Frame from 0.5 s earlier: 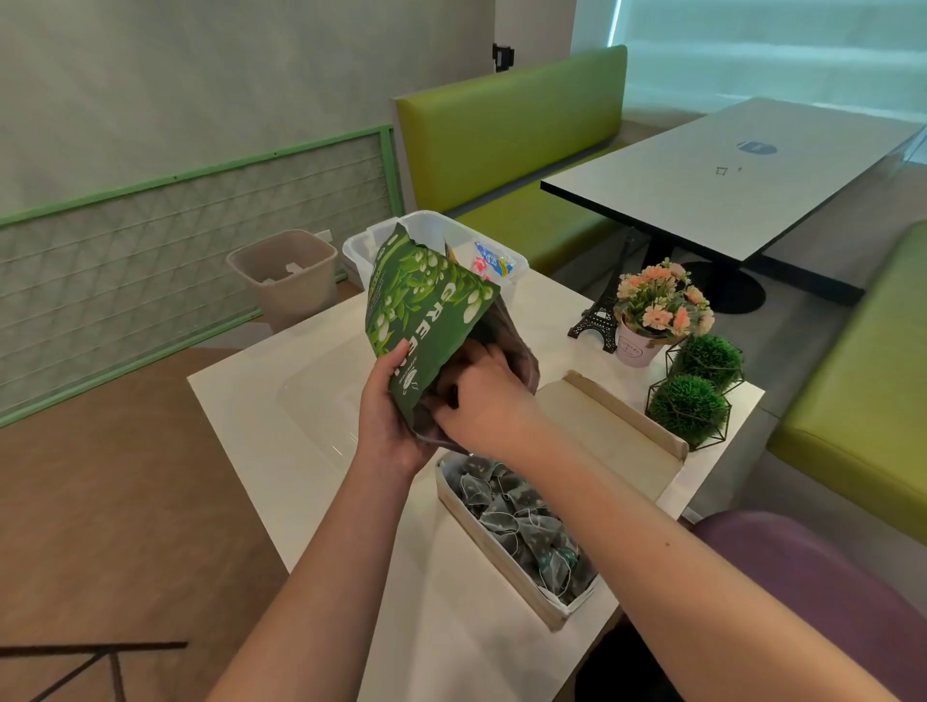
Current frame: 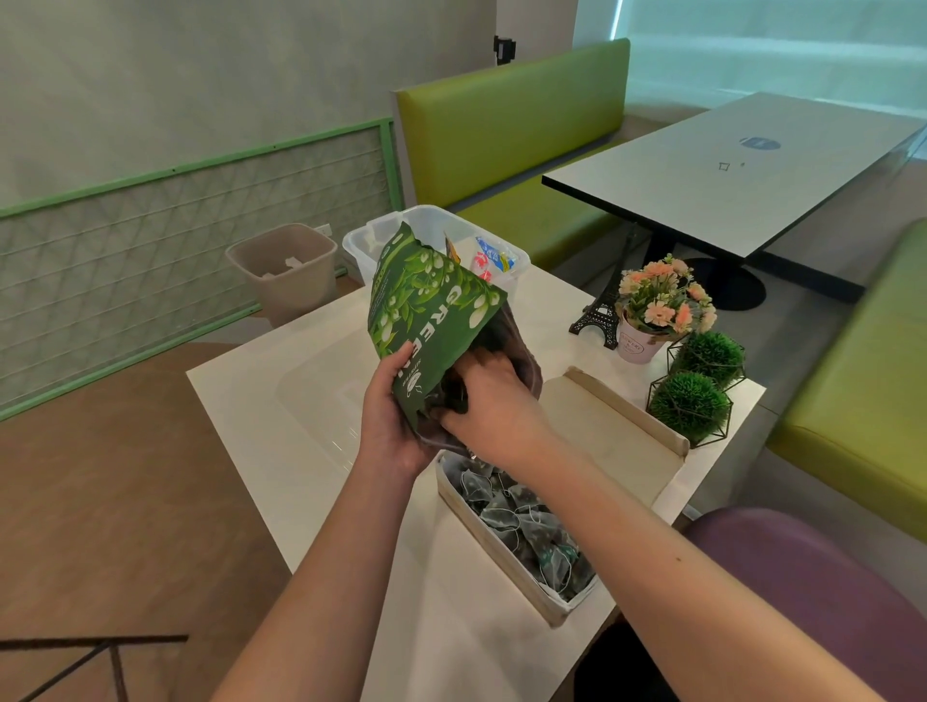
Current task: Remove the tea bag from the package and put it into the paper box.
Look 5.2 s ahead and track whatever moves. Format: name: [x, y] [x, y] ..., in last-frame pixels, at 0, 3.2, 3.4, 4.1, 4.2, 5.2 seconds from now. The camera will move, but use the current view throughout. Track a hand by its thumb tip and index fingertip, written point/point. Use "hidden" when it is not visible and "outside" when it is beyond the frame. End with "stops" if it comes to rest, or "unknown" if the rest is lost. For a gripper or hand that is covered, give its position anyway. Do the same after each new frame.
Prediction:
green tea pouch: [437, 316] [411, 307] [417, 306] [428, 313] [421, 315] [410, 317]
right hand: [437, 407]/[439, 356] [444, 310]/[439, 304] [449, 310]/[440, 303] [462, 313]/[446, 307] [453, 320]/[440, 312] [426, 405]/[412, 357]

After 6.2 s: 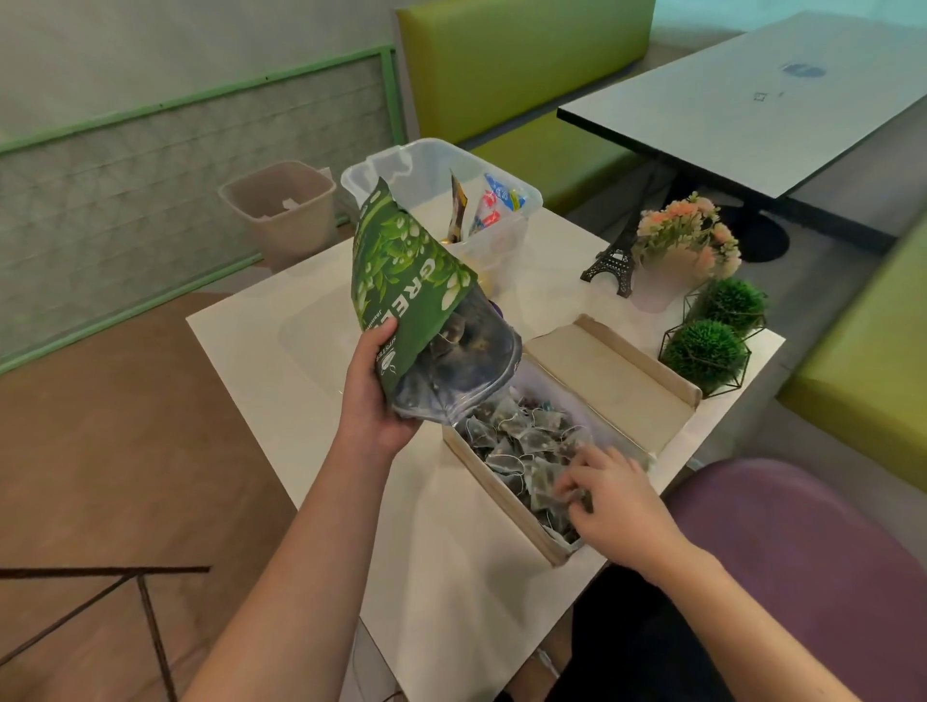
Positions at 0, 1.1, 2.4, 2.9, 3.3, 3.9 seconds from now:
green tea pouch: [420, 297] [407, 265] [407, 282] [412, 286] [402, 286] [418, 297]
pyramid tea bag with teal tag: hidden hidden [468, 337] [530, 342] [547, 386] [526, 441]
pyramid tea bag with teal tag: hidden hidden hidden [433, 337] [455, 343] [475, 370]
left hand: [408, 321]/[432, 310] [391, 301]/[420, 292] [394, 310]/[417, 302] [394, 315]/[413, 302] [390, 314]/[404, 301] [410, 329]/[422, 315]
right hand: [566, 495]/[552, 497] [415, 338]/[408, 276] [479, 348]/[475, 333] [543, 351]/[544, 336] [558, 391]/[556, 377] [539, 411]/[530, 392]

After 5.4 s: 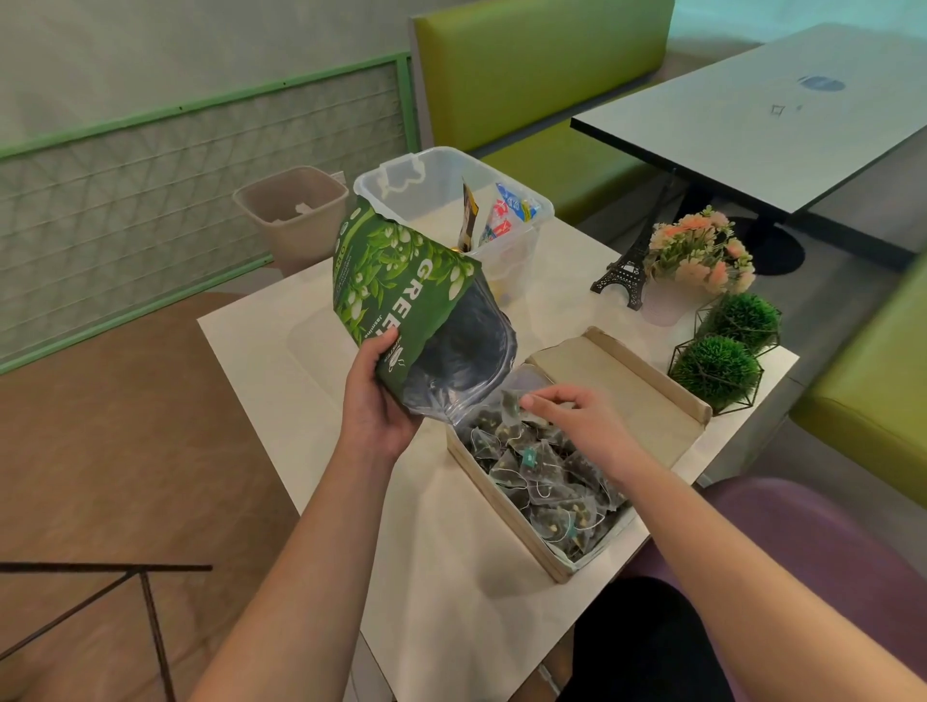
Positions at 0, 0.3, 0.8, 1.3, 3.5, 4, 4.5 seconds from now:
green tea pouch: [417, 301] [416, 302] [414, 304] [412, 298] [402, 261] [407, 226] [416, 243]
pyramid tea bag with teal tag: [507, 410] [507, 432] [524, 437] [503, 431] hidden hidden hidden
right hand: [522, 392]/[520, 398] [510, 428]/[512, 437] [519, 445]/[540, 425] [534, 423]/[502, 393] [445, 219]/[438, 210] [441, 202]/[432, 198] [468, 232]/[457, 227]

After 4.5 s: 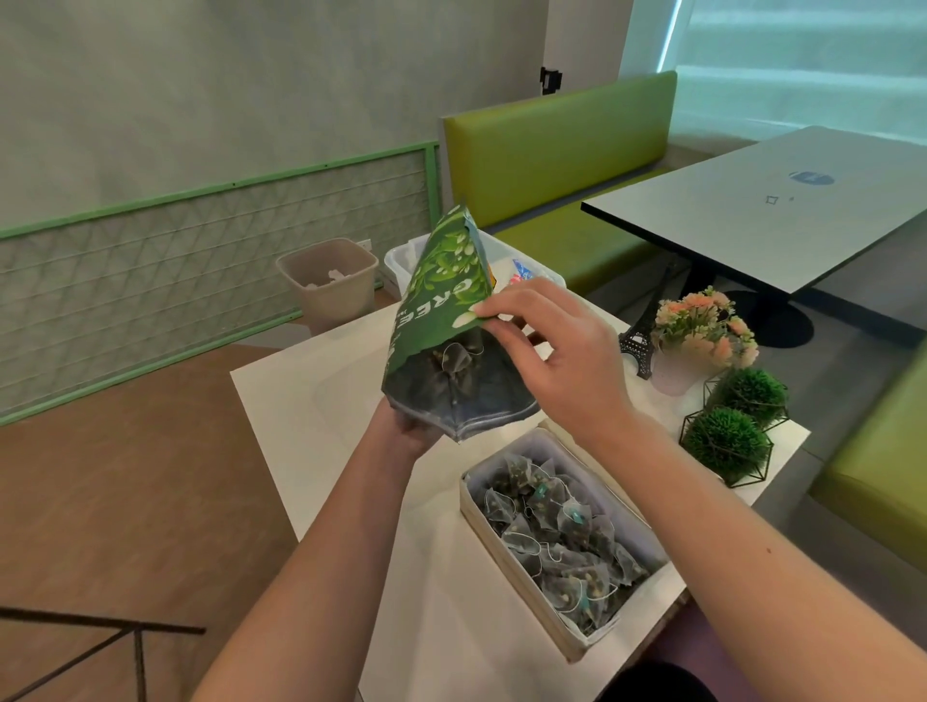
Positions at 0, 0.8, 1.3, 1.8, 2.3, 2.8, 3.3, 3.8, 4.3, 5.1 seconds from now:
green tea pouch: [446, 318] [462, 298] [459, 319] [458, 322] [453, 318] [464, 330] [442, 346] [439, 341] [445, 326] [456, 337]
pyramid tea bag: hidden hidden hidden hidden hidden [473, 404] [539, 479] hidden hidden hidden
pyramid tea bag: hidden hidden hidden hidden hidden hidden hidden [458, 371] [472, 380] [499, 397]
left hand: [423, 369]/[454, 356] [407, 324]/[478, 344] [435, 340]/[483, 346] [441, 347]/[478, 350] [442, 360]/[472, 360] [447, 366]/[475, 367] [421, 379]/[444, 372] [416, 376]/[437, 370] [428, 372]/[448, 363] [435, 375]/[454, 366]
right hand: [493, 314]/[483, 309] [499, 315]/[489, 312] [494, 336]/[487, 334] [505, 342]/[512, 316] [465, 378]/[475, 334] [472, 403]/[464, 388] [534, 476]/[538, 476] [530, 437]/[522, 425] [450, 400]/[443, 345] [502, 407]/[498, 392]

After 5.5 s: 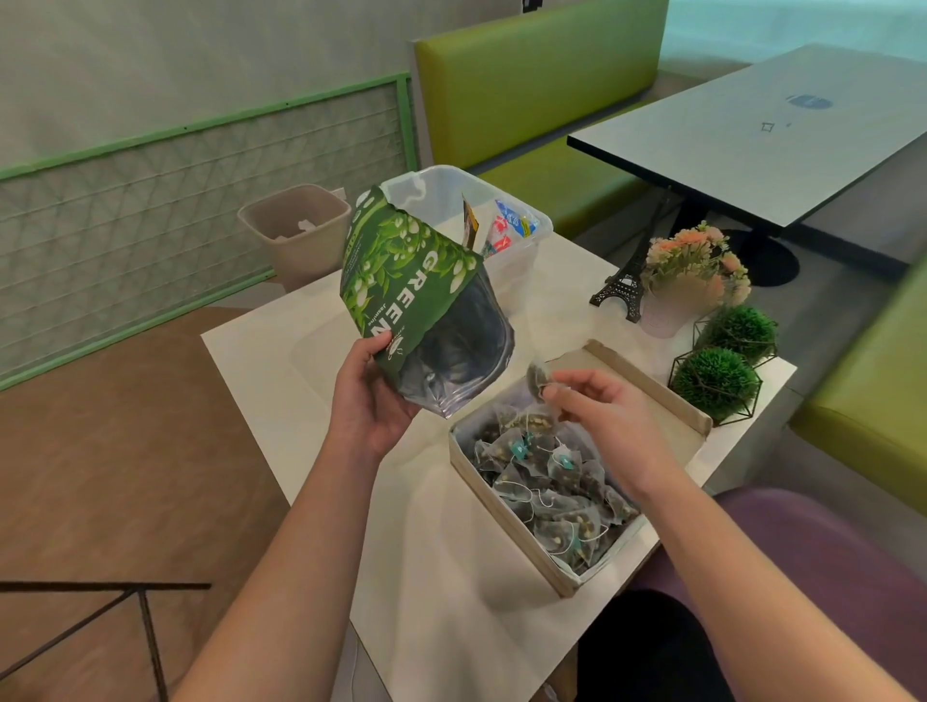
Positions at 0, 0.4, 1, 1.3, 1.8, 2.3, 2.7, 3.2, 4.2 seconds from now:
green tea pouch: [420, 297] [421, 302] [422, 294] [424, 288] [422, 272] [410, 248] [408, 237] [425, 256] [433, 274]
pyramid tea bag: [540, 384] [494, 428] [516, 433] [502, 435] hidden hidden hidden hidden hidden
pyramid tea bag: hidden hidden hidden hidden hidden hidden hidden [424, 335] [442, 357]
left hand: [399, 338]/[418, 323] [396, 347]/[417, 334] [398, 336]/[418, 324] [395, 333]/[418, 323] [365, 299]/[397, 285] [359, 274]/[393, 259] [335, 274]/[378, 255] [384, 280]/[416, 286] [386, 297]/[437, 291]
right hand: [546, 394]/[545, 382] [501, 435]/[497, 427] [532, 430]/[528, 428] [493, 313]/[522, 250] [481, 227]/[488, 221] [506, 260]/[496, 242] [514, 259]/[500, 220] [506, 289]/[494, 258] [466, 357]/[469, 329]

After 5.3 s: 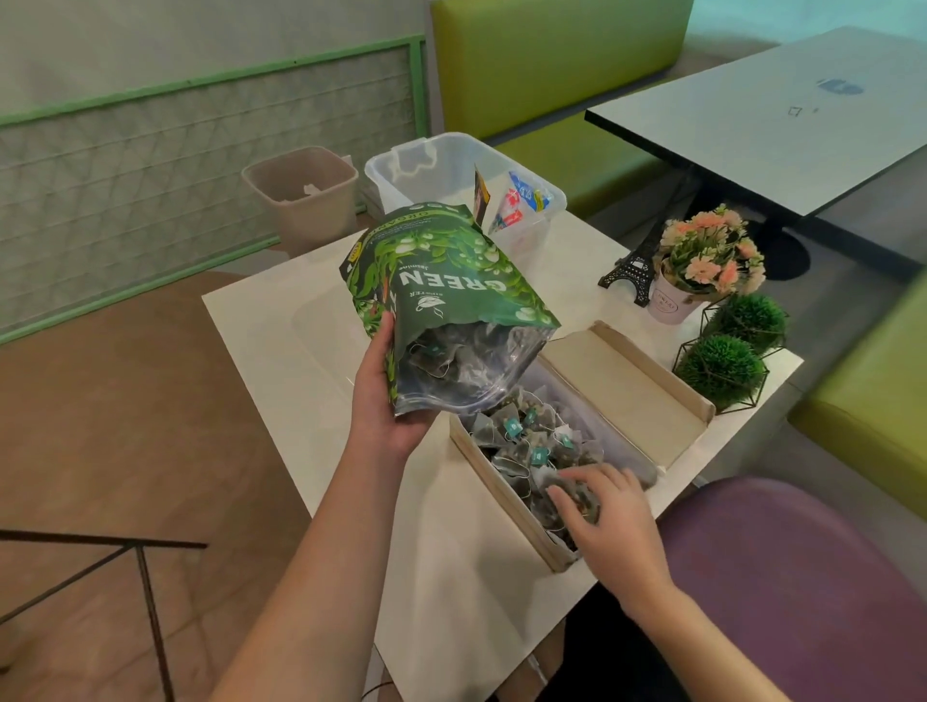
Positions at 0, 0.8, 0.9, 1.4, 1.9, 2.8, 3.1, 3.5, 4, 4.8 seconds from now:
green tea pouch: [446, 301] [457, 287] [454, 280] [461, 279] [475, 284] [469, 267] [462, 257] [474, 246] [446, 252] [451, 279]
pyramid tea bag: hidden hidden hidden [462, 354] [595, 422] hidden hidden hidden hidden hidden
pyramid tea bag: hidden hidden hidden hidden hidden hidden hidden hidden [479, 325] [509, 395]
left hand: [401, 313]/[437, 306] [403, 307]/[451, 306] [402, 304]/[448, 302] [410, 296]/[458, 296] [427, 296]/[465, 288] [419, 275]/[467, 275] [410, 276]/[459, 276] [420, 266]/[461, 261] [394, 266]/[440, 266] [408, 289]/[441, 285]
right hand: [554, 489]/[556, 478] [458, 358]/[451, 337] [449, 348]/[438, 310] [467, 352]/[466, 337] [596, 418]/[603, 423] [516, 340]/[507, 341] [454, 318]/[443, 294] [435, 278]/[436, 255] [493, 304]/[487, 309] [507, 380]/[504, 379]

